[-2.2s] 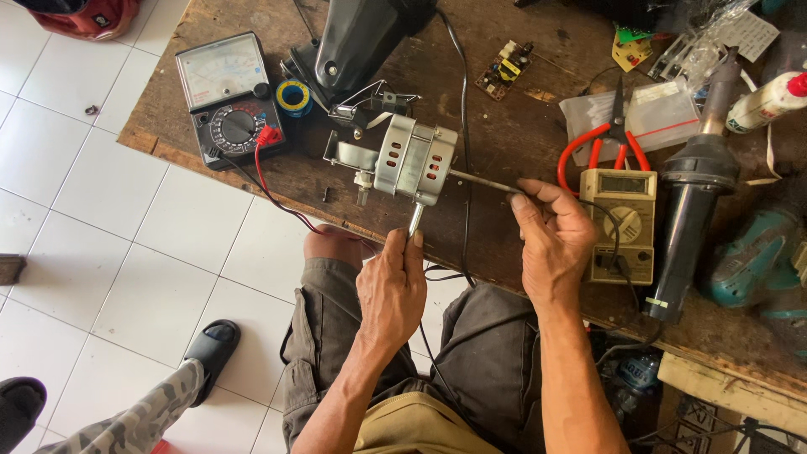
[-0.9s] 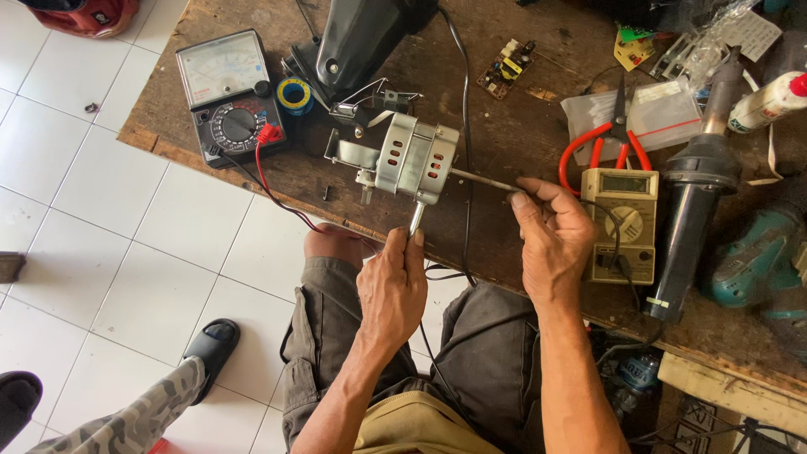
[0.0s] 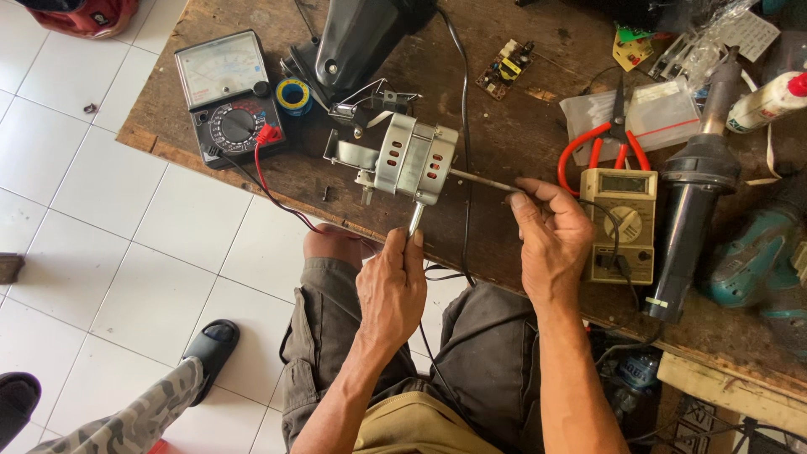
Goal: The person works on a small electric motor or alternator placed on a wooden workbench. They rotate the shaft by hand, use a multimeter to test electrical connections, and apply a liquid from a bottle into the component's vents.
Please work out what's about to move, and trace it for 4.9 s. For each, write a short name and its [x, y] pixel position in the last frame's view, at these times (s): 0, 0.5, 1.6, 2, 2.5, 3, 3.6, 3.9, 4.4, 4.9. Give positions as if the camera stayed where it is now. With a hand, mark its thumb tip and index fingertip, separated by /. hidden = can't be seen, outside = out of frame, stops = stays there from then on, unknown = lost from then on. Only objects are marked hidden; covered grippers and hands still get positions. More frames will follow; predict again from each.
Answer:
silver fan motor with shaft: [415, 158] [415, 158] [415, 158] [415, 158] [415, 158] [405, 159] [408, 157] [411, 157] [409, 155] [419, 136]
black power plug with cord: hidden hidden hidden hidden hidden hidden [679, 408] [633, 422] [564, 209] [512, 182]
left hand: [416, 236]/[416, 251] [416, 235]/[417, 246] [415, 237]/[416, 250] [416, 237]/[415, 252] [417, 236]/[416, 248] [414, 239]/[406, 263] [415, 237]/[407, 258] [419, 240]/[410, 257] [413, 237]/[411, 247] [457, 157]/[410, 98]
right hand: [516, 194]/[519, 182] [519, 192]/[524, 183] [518, 194]/[524, 182] [518, 197]/[525, 184] [524, 198]/[531, 186] [613, 406]/[612, 406] [679, 400]/[671, 391] [630, 434]/[609, 435] [548, 191]/[510, 210] [488, 189]/[484, 189]

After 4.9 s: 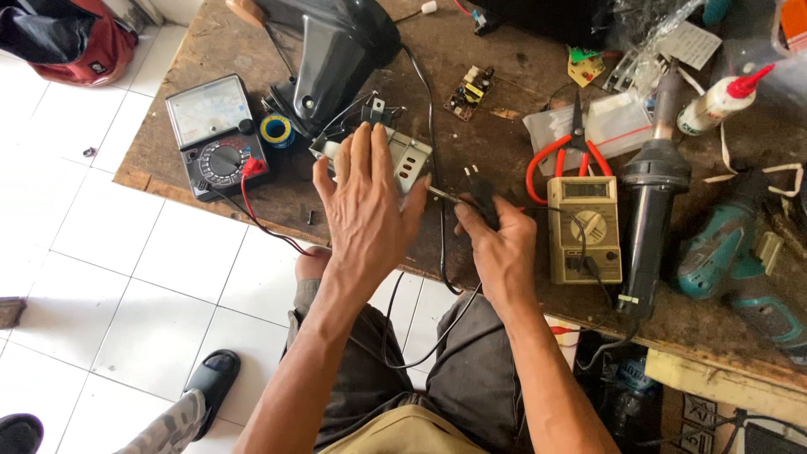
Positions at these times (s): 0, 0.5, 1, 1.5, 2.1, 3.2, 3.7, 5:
silver fan motor with shaft: [391, 161] [389, 163] [392, 161] [391, 161] [390, 161] [402, 156] [389, 162] [384, 184]
black power plug with cord: [482, 197] [479, 196] [487, 192] [493, 188] [488, 187] [496, 179] [490, 177] [485, 178]
left hand: [427, 178]/[379, 128] [423, 177]/[379, 130] [428, 179]/[375, 138] [428, 178]/[373, 133] [428, 177]/[372, 131] [426, 179]/[372, 144] [428, 183]/[365, 135] [420, 207]/[354, 151]
right hand: [460, 205]/[458, 205] [461, 200]/[466, 230] [469, 204]/[469, 213] [477, 196]/[473, 212] [471, 201]/[472, 215] [484, 190]/[484, 207] [471, 198]/[469, 200] [455, 205]/[462, 200]

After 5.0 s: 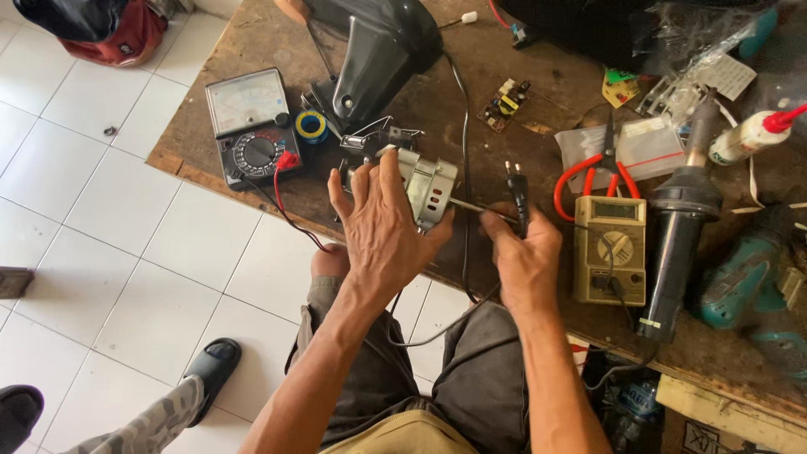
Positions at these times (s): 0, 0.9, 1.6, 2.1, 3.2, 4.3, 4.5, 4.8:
silver fan motor with shaft: [416, 188] [415, 185] [415, 185] [420, 186] [432, 179] [420, 158] stops
black power plug with cord: [518, 190] [517, 189] [523, 193] [552, 184] [454, 194] stops
white oil bottle with red nozzle: [749, 137] [749, 137] [749, 137] [749, 137] [775, 126] [495, 101] [490, 100] [488, 95]
left hand: [451, 214]/[392, 154] [449, 214]/[394, 154] [448, 216]/[393, 154] [434, 208]/[370, 150] [433, 184]/[362, 156] [438, 199]/[352, 112] stops
right hand: [485, 215]/[491, 210] [501, 202]/[493, 227] [495, 208]/[491, 225] [500, 209]/[526, 207] [741, 128]/[788, 121] [502, 70]/[483, 84] [486, 67]/[470, 83] [475, 58]/[471, 87]

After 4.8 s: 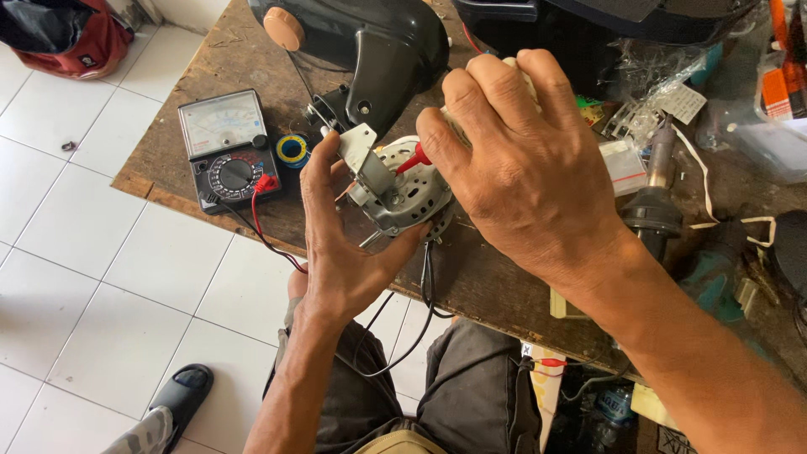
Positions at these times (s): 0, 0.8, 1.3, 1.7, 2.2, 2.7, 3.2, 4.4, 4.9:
silver fan motor with shaft: [402, 188] [399, 186] [398, 197] [390, 179] [375, 166] [373, 164] [376, 163] [380, 194] [382, 190]
white oil bottle with red nozzle: [467, 129] [470, 115] [538, 219] [547, 173] [463, 147] [457, 142] [461, 145] [710, 176] [706, 184]
left hand: [422, 226]/[334, 138] [420, 222]/[329, 139] [385, 196]/[331, 165] [346, 171]/[365, 160] [333, 167]/[372, 168] [332, 164]/[376, 168] [335, 164]/[376, 164] [372, 188]/[322, 170] [426, 214]/[367, 151]
right hand: [454, 97]/[451, 122] [466, 95]/[463, 94] [512, 236]/[532, 193] [528, 184]/[538, 144] [479, 150]/[452, 124] [479, 140]/[450, 127] [482, 155]/[455, 133] [682, 182]/[712, 165] [743, 210]/[772, 203]

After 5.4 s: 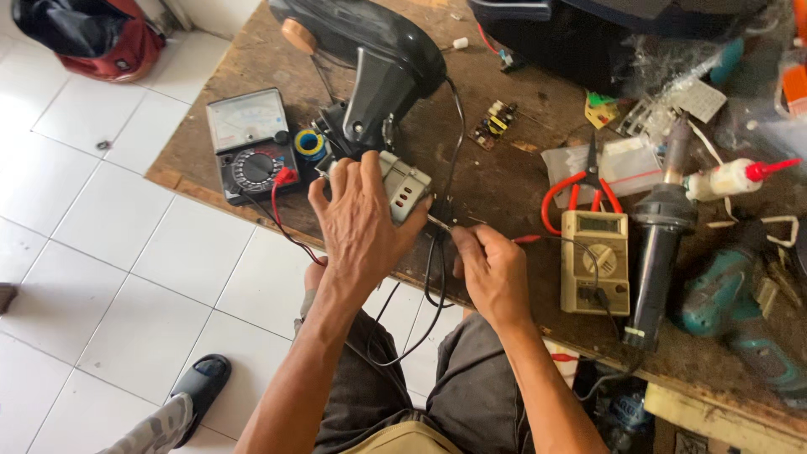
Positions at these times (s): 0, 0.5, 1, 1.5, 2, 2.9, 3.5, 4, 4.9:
left hand: [431, 208]/[378, 158] [423, 206]/[371, 160] [426, 204]/[383, 164] [415, 199]/[376, 157] [416, 202]/[376, 157] [415, 203]/[373, 157] [403, 232]/[372, 161] stops
right hand: [458, 227]/[454, 257] [444, 234]/[451, 232] [451, 229]/[456, 244] [449, 229]/[456, 250] [452, 226]/[455, 243] [448, 226]/[456, 232] [448, 232]/[454, 237] stops

